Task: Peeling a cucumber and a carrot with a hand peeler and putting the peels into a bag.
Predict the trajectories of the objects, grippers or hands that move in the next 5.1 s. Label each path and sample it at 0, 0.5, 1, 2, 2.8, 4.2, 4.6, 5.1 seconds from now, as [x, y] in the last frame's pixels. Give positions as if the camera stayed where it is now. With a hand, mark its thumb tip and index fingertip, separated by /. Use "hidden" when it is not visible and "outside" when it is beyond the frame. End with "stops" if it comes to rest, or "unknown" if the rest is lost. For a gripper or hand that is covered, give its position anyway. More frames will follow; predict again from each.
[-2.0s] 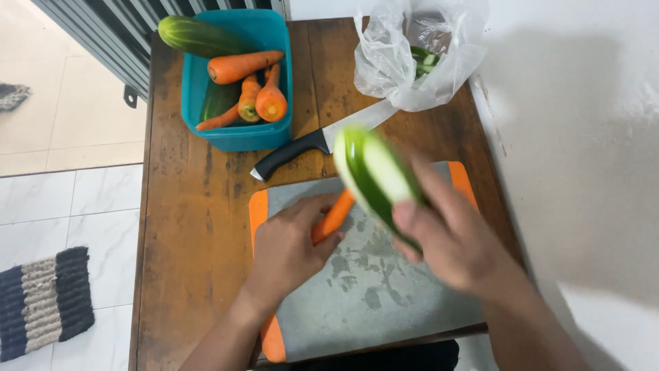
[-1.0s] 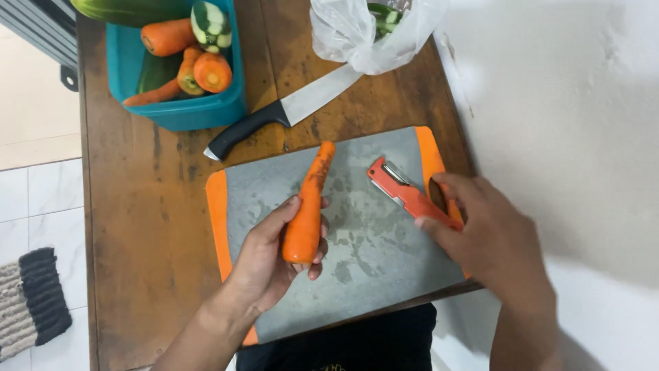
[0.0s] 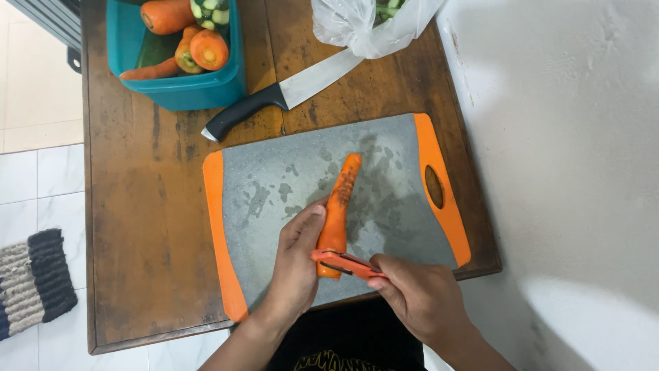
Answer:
long carrot: [337, 216] [331, 224] [322, 276] [326, 212] [312, 212] [314, 210] [317, 205] [327, 234]
orange-red hand peeler: [360, 269] [347, 281] [388, 176] [346, 269] [413, 158] [391, 187] [352, 258] [349, 203]
left hand: [320, 207]/[347, 198] [311, 217]/[332, 198] [305, 255]/[332, 238] [305, 205]/[335, 209] [299, 213]/[314, 224] [300, 207]/[330, 201] [303, 205]/[321, 199] [313, 232]/[323, 232]
right hand: [376, 280]/[376, 267] [356, 294]/[368, 282] [393, 197]/[408, 188] [358, 284]/[381, 277] [399, 185]/[409, 175] [400, 207]/[398, 208] [368, 271]/[376, 256] [356, 219]/[380, 214]

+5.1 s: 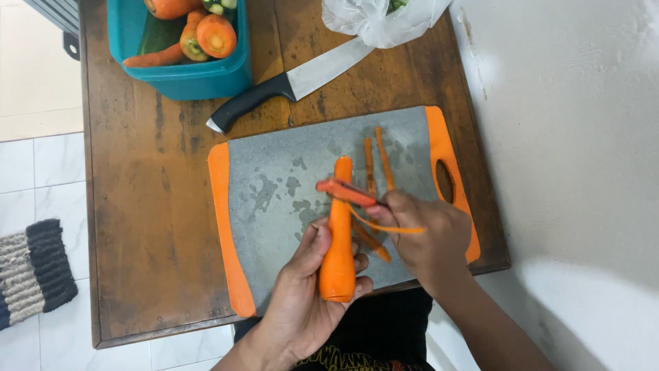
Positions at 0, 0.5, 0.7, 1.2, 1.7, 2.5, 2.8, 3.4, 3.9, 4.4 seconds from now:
long carrot: [339, 232] [319, 215] [319, 203] [329, 207] [321, 213] [320, 195] [323, 201] [336, 233] [314, 202] [316, 205]
orange-red hand peeler: [360, 199] [432, 131] [370, 236] [356, 256] [402, 125] [349, 256] [348, 257] [388, 130] [365, 247] [349, 256]
left hand: [325, 229]/[335, 229] [312, 215]/[334, 211] [304, 197]/[336, 200] [316, 204]/[330, 215] [311, 211]/[339, 206] [313, 191]/[338, 182] [311, 197]/[335, 190] [324, 225]/[350, 216] [300, 191]/[335, 186] [302, 190]/[325, 201]
right hand: [367, 216]/[392, 211] [415, 157]/[429, 151] [389, 242]/[392, 252] [368, 266]/[397, 262] [403, 149]/[423, 132] [361, 270]/[384, 262] [361, 270]/[382, 259] [372, 149]/[415, 144] [382, 261]/[382, 255] [363, 269]/[388, 265]

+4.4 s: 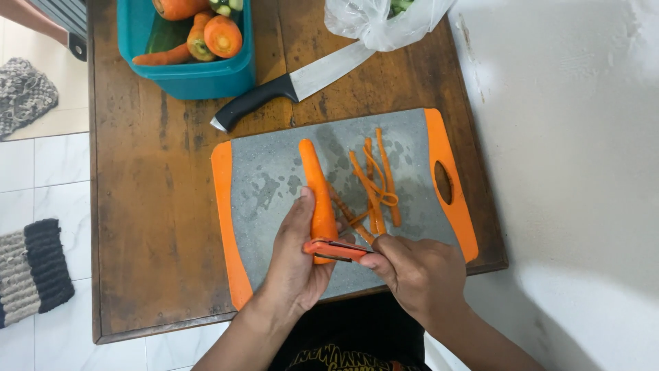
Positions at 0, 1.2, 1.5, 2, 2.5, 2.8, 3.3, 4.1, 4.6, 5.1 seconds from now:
long carrot: [319, 202] [318, 207] [316, 207] [338, 231] [317, 203] [322, 196] [331, 213] [338, 227] [345, 217] [321, 215]
orange-red hand peeler: [351, 253] [360, 237] [347, 257] [351, 193] [392, 159] [351, 250] [351, 205] [353, 153] [395, 166] [374, 208]
left hand: [305, 187]/[328, 198] [299, 186]/[334, 193] [300, 185]/[332, 193] [323, 212]/[346, 217] [302, 186]/[331, 194] [304, 176]/[331, 189] [309, 200]/[331, 208] [318, 214]/[356, 219] [331, 213]/[348, 212] [305, 199]/[329, 201]
right hand: [365, 264]/[390, 262] [381, 242]/[388, 242] [365, 261]/[391, 262] [363, 204]/[387, 209] [399, 172]/[411, 178] [366, 260]/[386, 255] [360, 220]/[384, 222] [365, 166]/[390, 173] [353, 191]/[379, 207] [396, 211]/[389, 218]

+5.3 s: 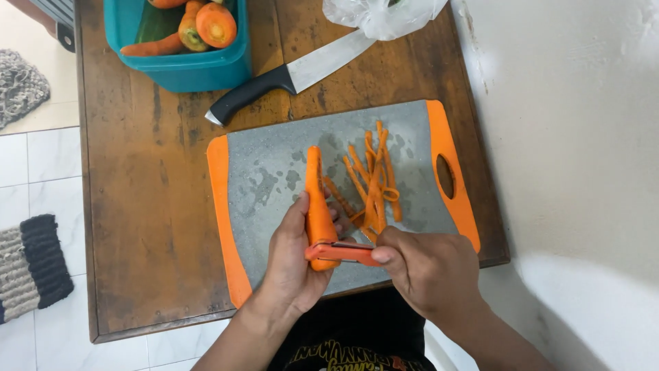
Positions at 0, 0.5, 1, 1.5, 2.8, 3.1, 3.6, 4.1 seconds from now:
long carrot: [318, 210] [321, 213] [330, 228] [315, 211] [328, 213] [328, 212] [328, 216] [330, 211]
orange-red hand peeler: [355, 254] [347, 265] [365, 118] [354, 244] [427, 84] [412, 97] [432, 157] [360, 235]
left hand: [305, 191]/[327, 200] [305, 195]/[330, 196] [308, 214]/[332, 219] [290, 194]/[327, 198] [305, 201]/[355, 196] [315, 198]/[355, 201] [318, 203]/[362, 201] [347, 239]/[344, 185]
right hand: [379, 254]/[394, 260] [363, 268]/[394, 271] [372, 130]/[401, 145] [377, 244]/[392, 254] [467, 103]/[450, 73] [464, 105]/[432, 67] [402, 173]/[388, 159] [376, 249]/[381, 231]

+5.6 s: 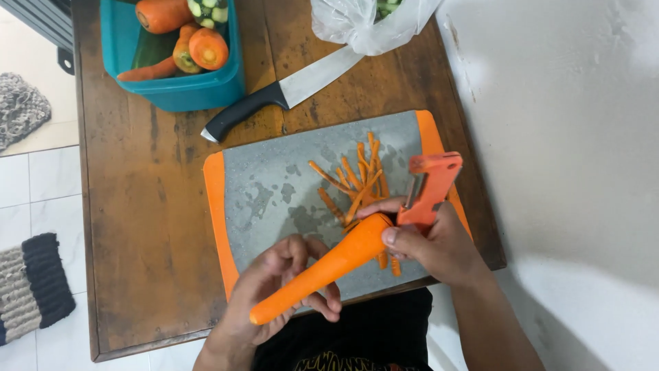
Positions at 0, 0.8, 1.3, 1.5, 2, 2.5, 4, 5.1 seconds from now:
long carrot: [324, 268] [333, 264] [337, 267] [344, 277] [331, 253] [334, 264] [329, 250] [321, 258]
orange-red hand peeler: [426, 196] [420, 237] [365, 256] [388, 206] [380, 246] [381, 242] [389, 221] [376, 215]
left hand: [281, 257]/[307, 271] [352, 272]/[354, 233] [358, 271]/[348, 244] [365, 288]/[353, 259] [348, 266]/[334, 240] [356, 275]/[326, 251] [354, 264]/[324, 235] [342, 262]/[313, 248]
right hand: [383, 233]/[363, 216] [379, 253]/[370, 233] [376, 270]/[395, 269] [393, 225]/[417, 234] [401, 253]/[399, 273] [403, 254]/[409, 265] [394, 229]/[391, 247] [390, 232]/[400, 244]

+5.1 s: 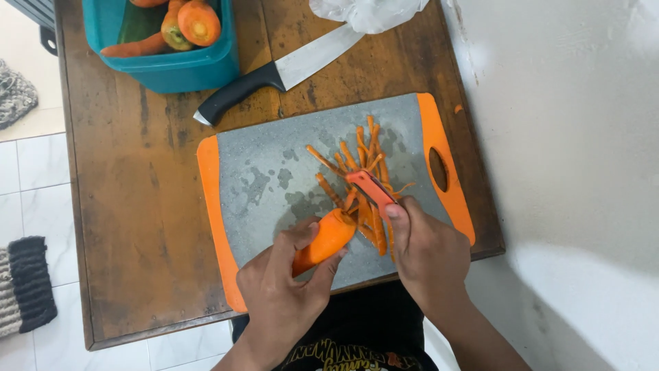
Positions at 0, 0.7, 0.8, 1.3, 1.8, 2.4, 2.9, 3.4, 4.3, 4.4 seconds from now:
long carrot: [320, 243] [315, 238] [310, 244] [277, 234] [296, 217] [291, 215] stops
orange-red hand peeler: [379, 197] [399, 181] [454, 166] [420, 160] [430, 158] stops
bunch of carrot peels: [364, 188] [364, 188] [364, 188] [364, 188] [351, 176] [369, 189] outside outside [401, 11] [389, 22]
translucent white plastic bag: [368, 12] [368, 12] [368, 12] [368, 12] [368, 12] [368, 12] outside outside outside outside
left hand: [342, 247]/[312, 233] [328, 244]/[308, 230] [318, 251]/[309, 215] [287, 204]/[287, 168] [314, 187]/[275, 163] [336, 95]/[332, 82] outside [349, 23]/outside [352, 42]/outside [352, 41]/[337, 3]
right hand: [391, 216]/[401, 229] [412, 203]/[419, 212] [458, 180]/[452, 190] [420, 184]/[432, 152] [328, 203]/[349, 151] [379, 187]/[351, 179] outside unknown

